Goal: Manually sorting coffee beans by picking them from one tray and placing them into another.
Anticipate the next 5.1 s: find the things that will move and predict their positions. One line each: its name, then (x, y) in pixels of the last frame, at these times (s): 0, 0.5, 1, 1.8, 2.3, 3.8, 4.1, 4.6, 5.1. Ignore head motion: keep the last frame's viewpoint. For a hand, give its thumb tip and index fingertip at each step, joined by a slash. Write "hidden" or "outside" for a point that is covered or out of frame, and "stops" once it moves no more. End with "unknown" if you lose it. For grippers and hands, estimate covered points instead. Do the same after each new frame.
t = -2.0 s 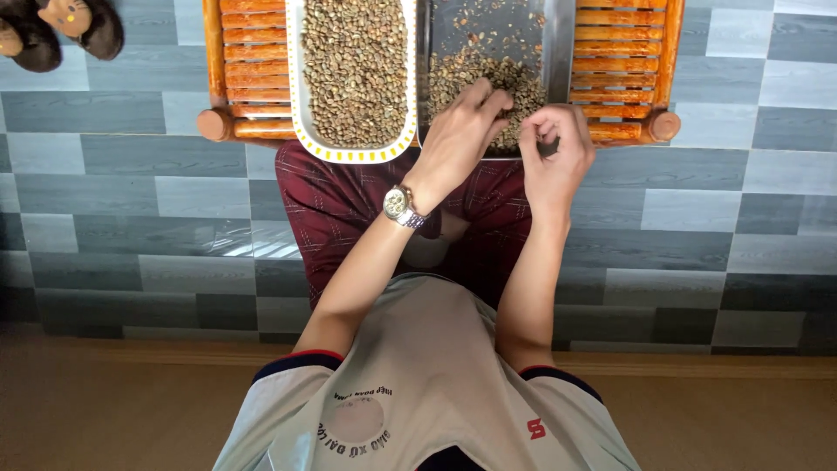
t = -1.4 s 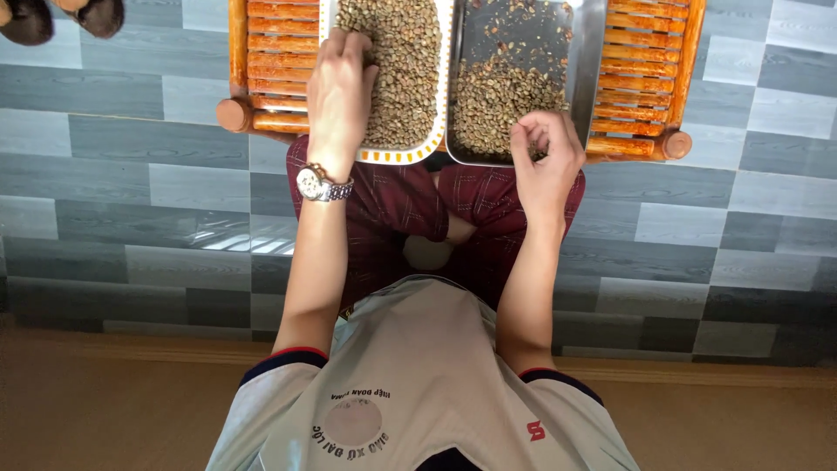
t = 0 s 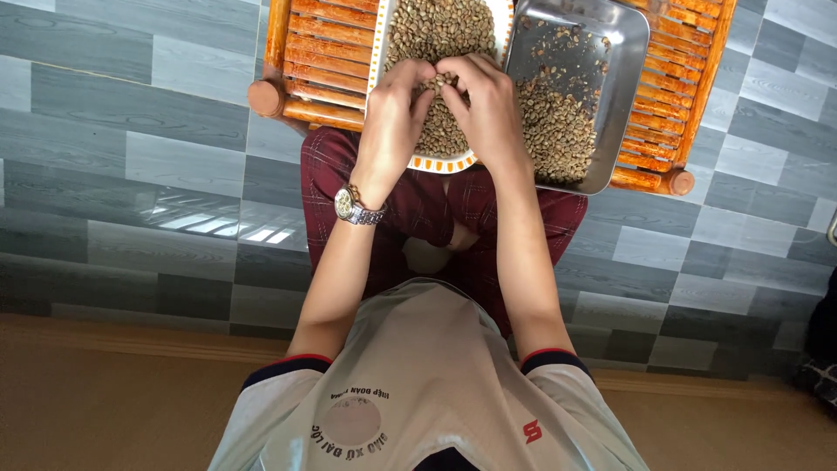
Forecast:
small bunch of green coffee beans: (442, 82) (442, 81) (438, 82) (439, 86) (439, 95) (449, 105) (448, 102) (450, 101) (454, 98)
left hand: (427, 98)/(431, 71) (435, 96)/(436, 73) (434, 93)/(434, 72) (437, 101)/(438, 79) (436, 106)/(436, 89) (444, 115)/(441, 105) (442, 111)/(440, 103) (447, 110)/(442, 104) (449, 114)/(449, 109)
right hand: (445, 88)/(440, 69) (445, 85)/(441, 64) (442, 87)/(439, 65) (441, 89)/(439, 71) (444, 97)/(442, 81) (445, 111)/(443, 94) (446, 111)/(443, 93) (448, 107)/(445, 92) (448, 103)/(448, 89)

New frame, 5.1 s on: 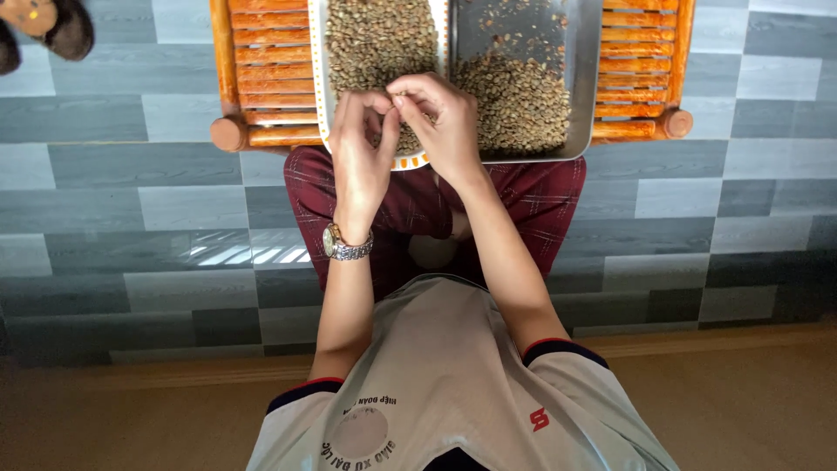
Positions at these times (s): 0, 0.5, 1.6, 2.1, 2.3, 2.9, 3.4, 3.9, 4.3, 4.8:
small bunch of green coffee beans: (396, 97) (397, 97) (539, 102) (575, 98) (577, 101) hidden hidden hidden hidden hidden
left hand: (393, 113)/(390, 109) (390, 112)/(386, 99) (523, 115)/(526, 104) (573, 106)/(580, 94) (573, 105)/(580, 94) (563, 106)/(564, 99) (386, 76)/(389, 77) (363, 60)/(362, 44) (357, 55)/(368, 48) (365, 58)/(374, 66)
right hand: (396, 102)/(390, 89) (398, 98)/(393, 85) (548, 102)/(552, 86) (570, 100)/(571, 81) (574, 101)/(573, 80) (574, 106)/(574, 91) (534, 106)/(536, 93) (489, 114)/(490, 101) (485, 118)/(487, 103) (494, 125)/(496, 112)

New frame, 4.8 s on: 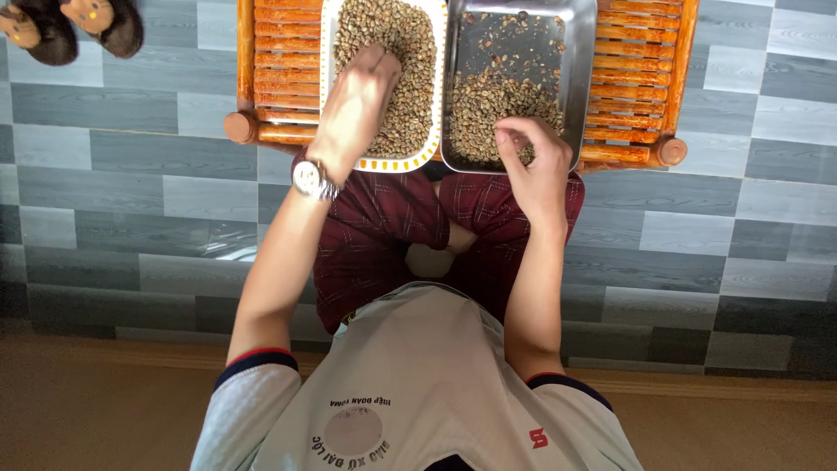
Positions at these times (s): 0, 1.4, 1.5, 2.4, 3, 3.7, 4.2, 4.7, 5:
left hand: (382, 68)/(389, 76) (404, 209)/(402, 210) (382, 209)/(379, 211) (372, 195)/(367, 199) (375, 194)/(369, 199) (376, 193)/(370, 198) (375, 193)/(370, 198) (342, 162)/(341, 167) (353, 122)/(352, 100)
right hand: (496, 135)/(499, 123) (424, 78)/(429, 49) (406, 65)/(415, 29) (407, 72)/(400, 61) (410, 77)/(404, 57) (401, 72)/(400, 65) (404, 80)/(402, 71) (515, 119)/(514, 125) (542, 136)/(550, 133)

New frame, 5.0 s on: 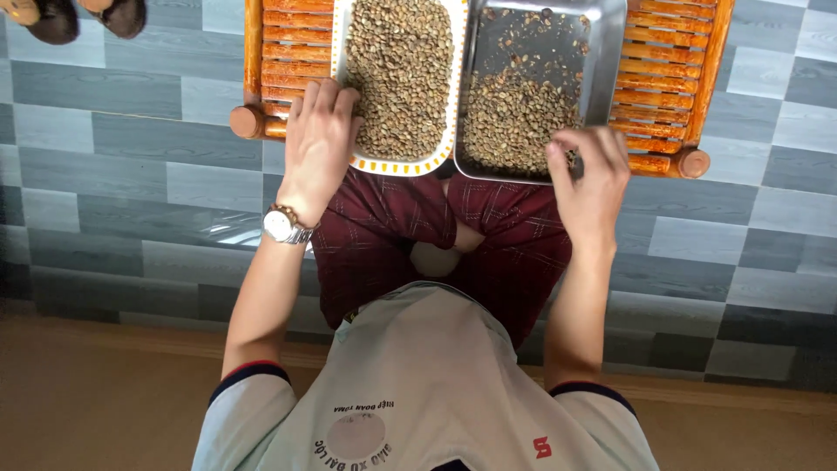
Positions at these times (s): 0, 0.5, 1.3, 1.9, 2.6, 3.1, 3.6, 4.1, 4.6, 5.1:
left hand: (353, 118)/(353, 95) (369, 97)/(373, 95) (507, 162)/(507, 158) (545, 137)/(538, 134) (388, 90)/(387, 74) (363, 78)/(368, 63) (363, 84)/(376, 71) (381, 96)/(394, 97) (525, 153)/(517, 160) (541, 151)/(538, 151)
right hand: (548, 142)/(556, 139) (554, 180)/(561, 170) (506, 159)/(511, 161) (562, 152)/(573, 153) (536, 158)/(550, 159) (514, 157)/(527, 156) (501, 160)/(510, 157) (501, 160)/(508, 161) (528, 156)/(518, 155) (554, 151)/(545, 148)

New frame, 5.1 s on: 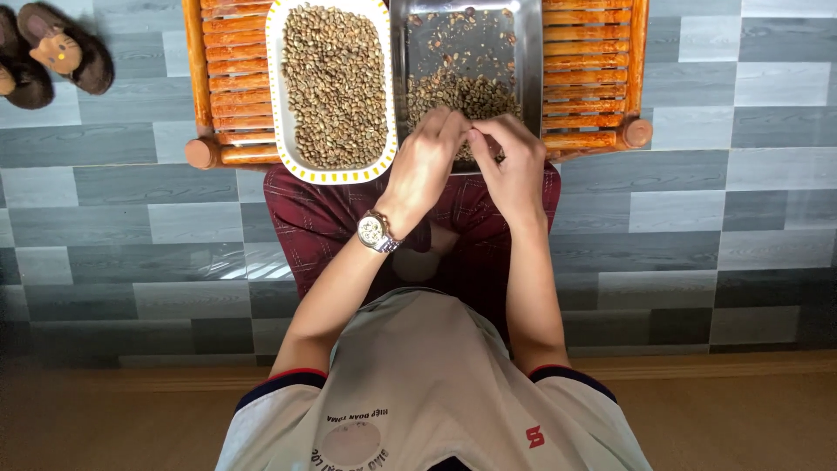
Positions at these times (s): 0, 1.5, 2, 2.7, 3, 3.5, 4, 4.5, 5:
left hand: (465, 131)/(461, 131) (310, 84)/(311, 74) (304, 75)/(305, 71) (457, 134)/(459, 130) (461, 121)/(453, 125) (414, 101)/(411, 99) (343, 68)/(345, 56) (338, 61)/(344, 62) (437, 135)/(435, 136)
right hand: (476, 129)/(467, 127) (430, 137)/(429, 127) (430, 141)/(431, 131) (459, 136)/(459, 128) (474, 128)/(471, 123) (459, 128)/(463, 122) (450, 128)/(451, 124) (450, 130)/(453, 127) (447, 128)/(441, 136)

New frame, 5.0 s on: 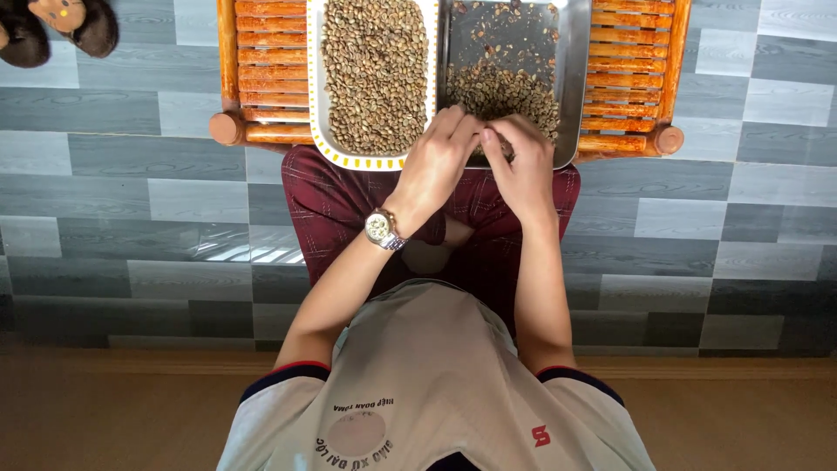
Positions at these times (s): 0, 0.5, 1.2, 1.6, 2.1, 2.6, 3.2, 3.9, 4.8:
small bunch of green coffee beans: hidden hidden hidden (374, 96) (372, 100) (373, 100) (374, 103) hidden (536, 100)
left hand: (478, 134)/(476, 134) (503, 136)/(500, 128) (347, 120)/(345, 112) (357, 108)/(356, 89) (366, 115)/(363, 86) (371, 112)/(365, 86) (365, 108)/(366, 92) (462, 110)/(463, 96) (516, 108)/(531, 96)
right hand: (489, 128)/(481, 135) (507, 132)/(509, 124) (396, 112)/(384, 92) (387, 111)/(378, 90) (383, 110)/(374, 89) (383, 109)/(376, 90) (385, 105)/(379, 95) (516, 107)/(519, 95) (540, 115)/(545, 97)

